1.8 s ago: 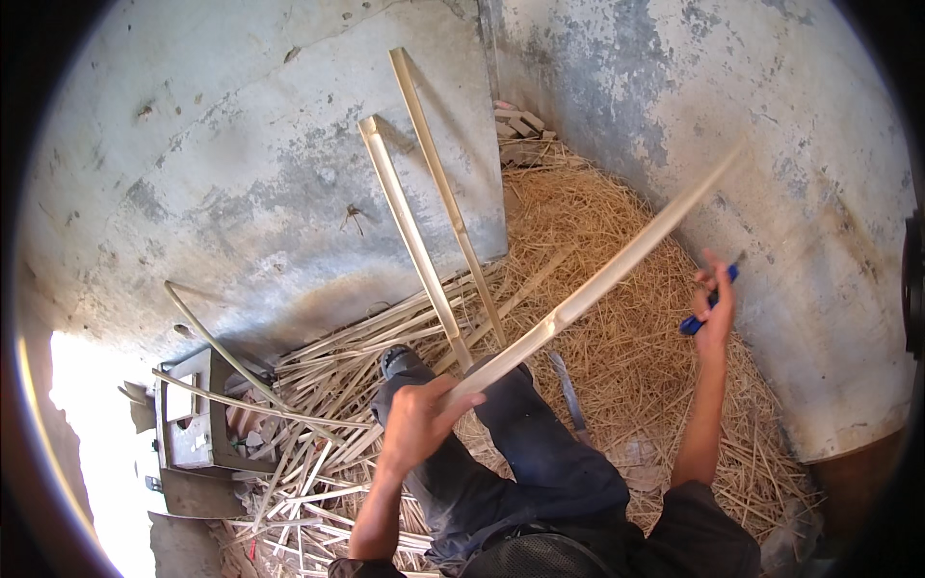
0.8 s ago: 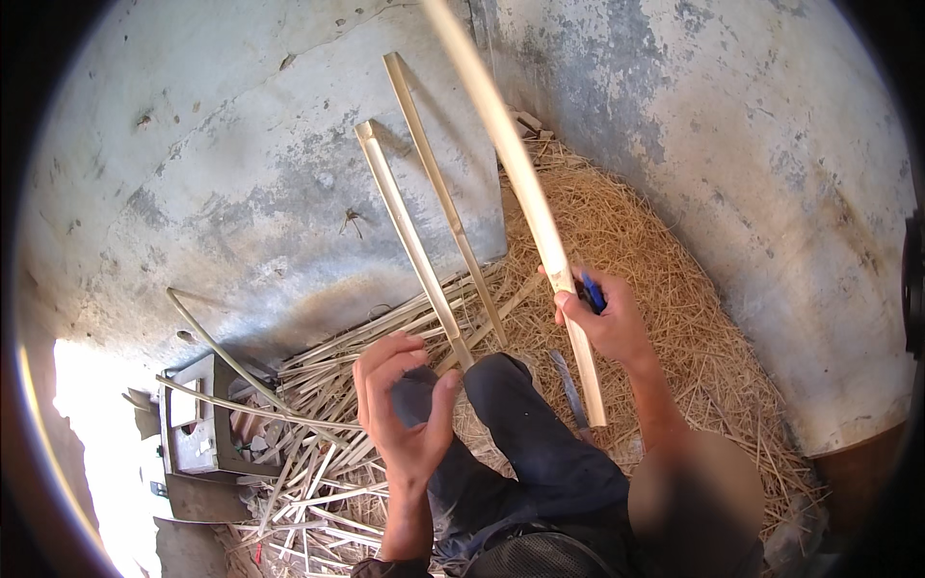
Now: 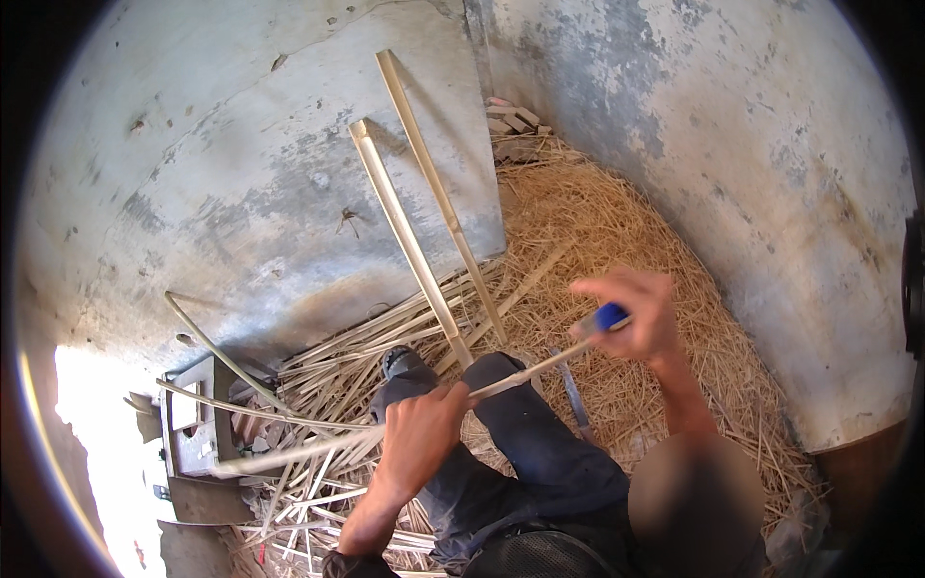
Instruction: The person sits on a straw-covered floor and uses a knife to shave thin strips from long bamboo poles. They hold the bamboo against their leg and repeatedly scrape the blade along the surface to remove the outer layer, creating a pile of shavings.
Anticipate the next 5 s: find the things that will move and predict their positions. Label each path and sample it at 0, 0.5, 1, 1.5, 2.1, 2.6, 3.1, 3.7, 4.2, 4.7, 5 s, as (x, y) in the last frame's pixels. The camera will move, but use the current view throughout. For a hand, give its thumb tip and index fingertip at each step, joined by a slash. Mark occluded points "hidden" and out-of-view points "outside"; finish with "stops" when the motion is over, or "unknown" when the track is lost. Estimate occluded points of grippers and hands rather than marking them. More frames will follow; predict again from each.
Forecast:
long split bamboo strip: (470, 399) (478, 373) (495, 389) (499, 387) (501, 382) (502, 386) (495, 394) (508, 411) (507, 429) (486, 396) (499, 389)
blue-handled utility knife: (607, 318) (559, 351) (553, 373) (541, 387) (535, 388) (535, 385) (532, 379) (585, 291) (630, 248) (573, 337) (537, 389)
left hand: (470, 405)/(455, 406) (476, 411)/(491, 411) (478, 408)/(507, 423) (487, 403)/(514, 424) (492, 400)/(508, 419) (490, 406)/(504, 424) (482, 412)/(496, 428) (485, 448)/(496, 466) (481, 461)/(489, 478) (473, 413)/(482, 429) (483, 410)/(497, 413)
right hand: (575, 321)/(578, 289) (538, 369)/(549, 343) (534, 398)/(533, 362) (530, 407)/(526, 367) (525, 404)/(524, 367) (526, 399)/(526, 363) (521, 391)/(522, 359) (563, 304)/(570, 280) (614, 251)/(622, 254) (556, 349)/(564, 328) (522, 405)/(530, 378)

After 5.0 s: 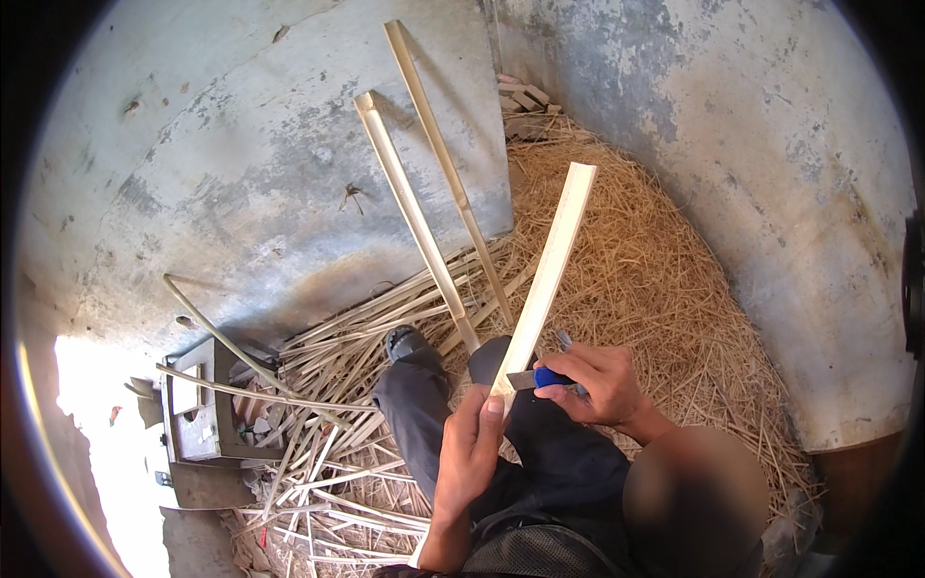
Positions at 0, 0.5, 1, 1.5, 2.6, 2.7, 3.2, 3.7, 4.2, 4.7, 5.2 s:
long split bamboo strip: (509, 376) (514, 372) (506, 382) (506, 403) (506, 388) (505, 388) (506, 425) (500, 394) (505, 392) (504, 411) (492, 425)
blue-handled utility knife: (549, 377) (539, 384) (550, 357) (617, 256) (540, 375) (540, 375) (638, 237) (557, 361) (541, 377) (568, 330) (651, 234)
left hand: (493, 399)/(506, 401) (526, 405)/(506, 400) (514, 401)/(494, 409) (509, 431)/(486, 436) (519, 404)/(495, 415) (517, 406)/(495, 417) (510, 447)/(491, 455) (491, 407)/(501, 431) (506, 405)/(506, 417) (504, 425)/(499, 438) (491, 446)/(480, 457)
right hand: (533, 394)/(543, 366) (526, 400)/(538, 370) (537, 376)/(550, 352) (598, 262)/(613, 245) (526, 391)/(540, 363) (526, 390)/(541, 363) (619, 239)/(623, 234) (543, 373)/(556, 353) (528, 389)/(542, 368) (555, 343)/(568, 325) (635, 231)/(641, 231)

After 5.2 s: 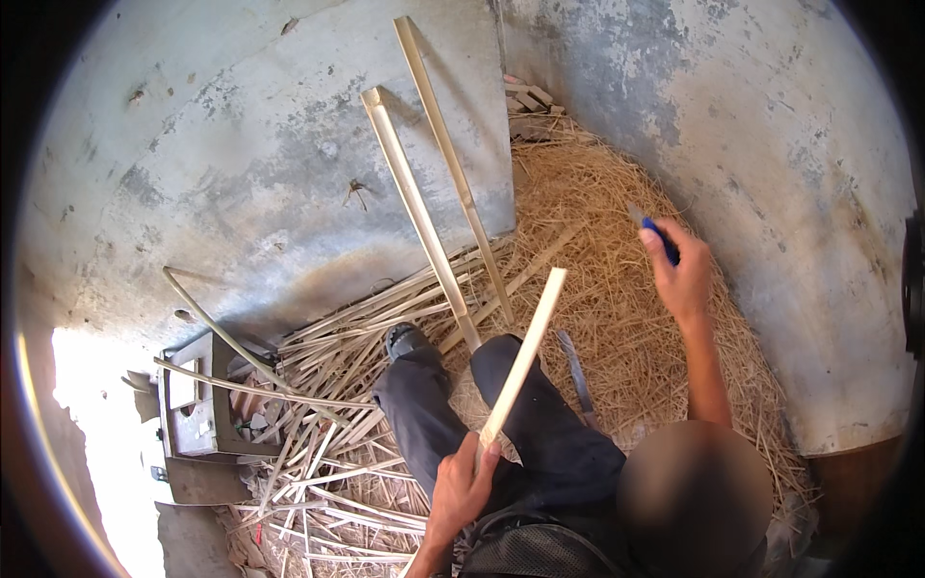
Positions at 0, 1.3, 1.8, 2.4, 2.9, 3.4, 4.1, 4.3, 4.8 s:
long split bamboo strip: (494, 423) (512, 419) (485, 402) (507, 385) (511, 415) (511, 439) (506, 400) (512, 403) (518, 406)
blue-handled utility knife: (656, 236) (617, 280) (594, 317) (550, 366) (608, 293) (654, 232) (621, 286) (611, 283) (608, 283)
left hand: (494, 444)/(482, 455) (512, 441)/(501, 450) (499, 416)/(479, 429) (515, 403)/(498, 415) (514, 435)/(499, 447) (512, 462)/(496, 466) (519, 415)/(503, 423) (526, 417)/(507, 423) (542, 423)/(517, 408)
right hand: (641, 231)/(645, 233) (601, 284)/(606, 271) (576, 327)/(587, 309) (535, 378)/(549, 357) (590, 299)/(602, 287) (639, 227)/(642, 232) (591, 285)/(574, 277) (579, 285)/(564, 272) (583, 294)/(561, 278)

